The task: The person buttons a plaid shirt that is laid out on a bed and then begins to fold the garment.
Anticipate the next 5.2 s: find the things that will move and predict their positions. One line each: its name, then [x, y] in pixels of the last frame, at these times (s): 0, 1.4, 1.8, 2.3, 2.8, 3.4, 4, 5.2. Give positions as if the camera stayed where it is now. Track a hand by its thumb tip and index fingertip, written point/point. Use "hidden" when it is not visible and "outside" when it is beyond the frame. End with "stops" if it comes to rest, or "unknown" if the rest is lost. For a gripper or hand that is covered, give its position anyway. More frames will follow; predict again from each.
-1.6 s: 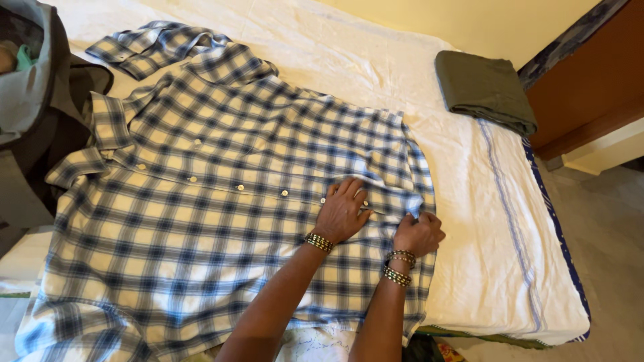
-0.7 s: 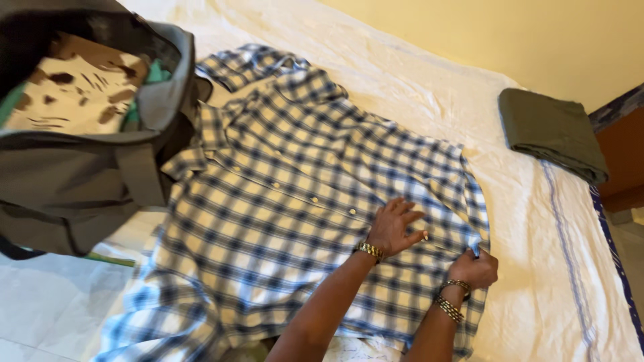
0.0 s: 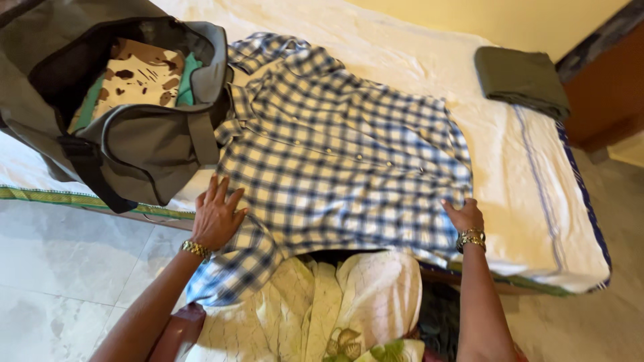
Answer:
blue and white plaid shirt: [337, 159] [342, 163] [336, 166] [341, 167] [338, 170] [341, 172] [343, 165] [340, 172]
left hand: [247, 209]/[242, 189] [243, 214]/[237, 195] [263, 270]/[242, 219] [247, 297]/[246, 235] [223, 271]/[220, 271] [201, 277]/[186, 268] [280, 182]/[263, 161] [276, 183]/[260, 163]
right hand: [441, 203]/[468, 202] [454, 252]/[455, 252] [432, 267]/[435, 262] [459, 274]/[457, 271] [493, 277]/[498, 276] [458, 285]/[464, 285] [451, 203]/[466, 190] [457, 154]/[460, 154]

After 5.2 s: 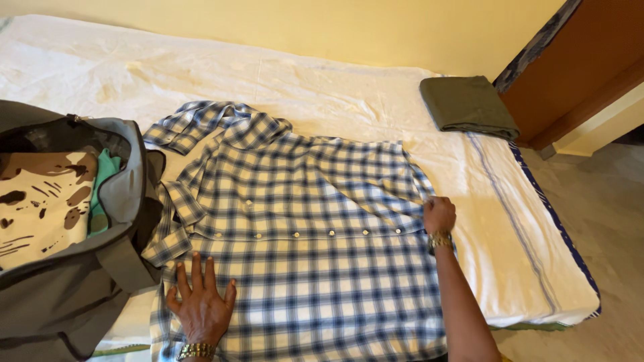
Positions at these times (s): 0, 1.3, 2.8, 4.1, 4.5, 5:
blue and white plaid shirt: [307, 236] [315, 236] [316, 236] [304, 215] [309, 217] [311, 221]
left hand: [231, 281]/[208, 259] [224, 280]/[202, 255] [229, 241]/[221, 256] [217, 135]/[213, 134] [217, 139]/[212, 139] [215, 143]/[210, 136]
right hand: [425, 200]/[429, 198] [429, 178]/[438, 182] [367, 168]/[374, 154] [360, 134]/[365, 136] [386, 182]/[392, 165] [425, 175]/[436, 172]

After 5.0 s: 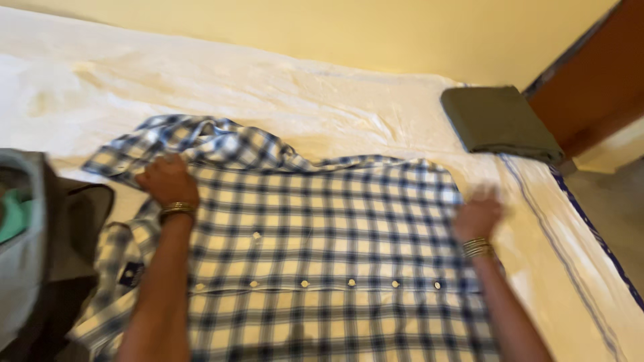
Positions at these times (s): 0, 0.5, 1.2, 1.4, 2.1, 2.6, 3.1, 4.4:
blue and white plaid shirt: [307, 269] [312, 285] [310, 305] [314, 312] [312, 318] [310, 332] [313, 313] [318, 321]
left hand: [177, 171]/[171, 162] [225, 235]/[209, 208] outside/[244, 318] [197, 360]/[171, 326] outside outside outside outside
right hand: [453, 202]/[466, 197] [465, 258]/[455, 241] [415, 314]/[421, 283] [485, 337]/[501, 307] [409, 361]/[421, 327] outside outside outside

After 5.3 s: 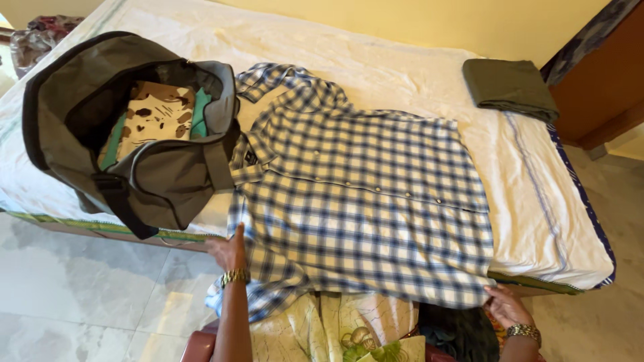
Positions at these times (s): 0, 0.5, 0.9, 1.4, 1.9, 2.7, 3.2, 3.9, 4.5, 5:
blue and white plaid shirt: [356, 191] [353, 196] [376, 198] [313, 313] [238, 259] [362, 133] [347, 116] [357, 114] [368, 161] [371, 170]
left hand: [241, 224]/[207, 237] [242, 221]/[245, 215] [189, 215]/[186, 213] [120, 220]/[129, 223] [191, 65]/[192, 72] [316, 57]/[306, 49] [274, 241]/[234, 212] [197, 196]/[189, 189] [233, 302]/[220, 288] [248, 301]/[236, 291]
right hand: [478, 283]/[476, 281] [504, 263]/[505, 262] outside [491, 255]/[485, 245] [462, 199]/[463, 197] [515, 125]/[526, 129] [410, 191]/[419, 172] [522, 153]/[517, 153] [374, 237]/[354, 217] [390, 84]/[399, 75]

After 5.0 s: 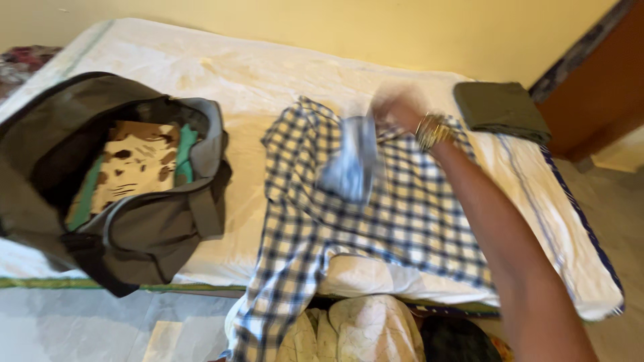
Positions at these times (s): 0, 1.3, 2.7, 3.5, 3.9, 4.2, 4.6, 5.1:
blue and white plaid shirt: [367, 201] [365, 185] [364, 200] [365, 198] [356, 209] [358, 207] [361, 210] [363, 203]
left hand: [239, 354]/[227, 340] [256, 233]/[252, 241] [251, 209]/[245, 212] [298, 192]/[282, 183] [287, 174]/[279, 158] [289, 172]/[281, 155] [338, 172]/[327, 155] [328, 157]/[322, 145]
right hand: [386, 115]/[394, 106] [486, 265]/[486, 267] [495, 271]/[498, 263] [437, 232]/[447, 217] [448, 208]/[460, 196] [473, 212]/[486, 202] [401, 187]/[399, 177] [461, 180]/[470, 172]

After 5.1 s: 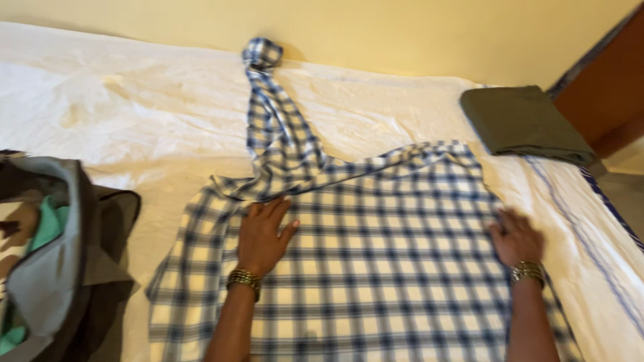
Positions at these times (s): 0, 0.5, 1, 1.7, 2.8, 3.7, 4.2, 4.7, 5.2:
blue and white plaid shirt: [357, 261] [356, 263] [355, 255] [344, 242] [321, 240] [324, 240] [333, 252] [347, 293] [372, 333]
left hand: [299, 224]/[289, 202] [298, 223]/[280, 198] [280, 212]/[273, 188] [242, 200]/[234, 186] [114, 245]/[112, 237] [215, 226]/[184, 205] [218, 229]/[182, 209] [185, 358]/[170, 326] outside
right hand: [490, 223]/[500, 209] [366, 221]/[364, 195] [401, 184]/[410, 166] [307, 152]/[313, 131] [238, 180]/[237, 155] [203, 193]/[194, 172] [248, 257]/[238, 226] [521, 347]/[547, 327] outside

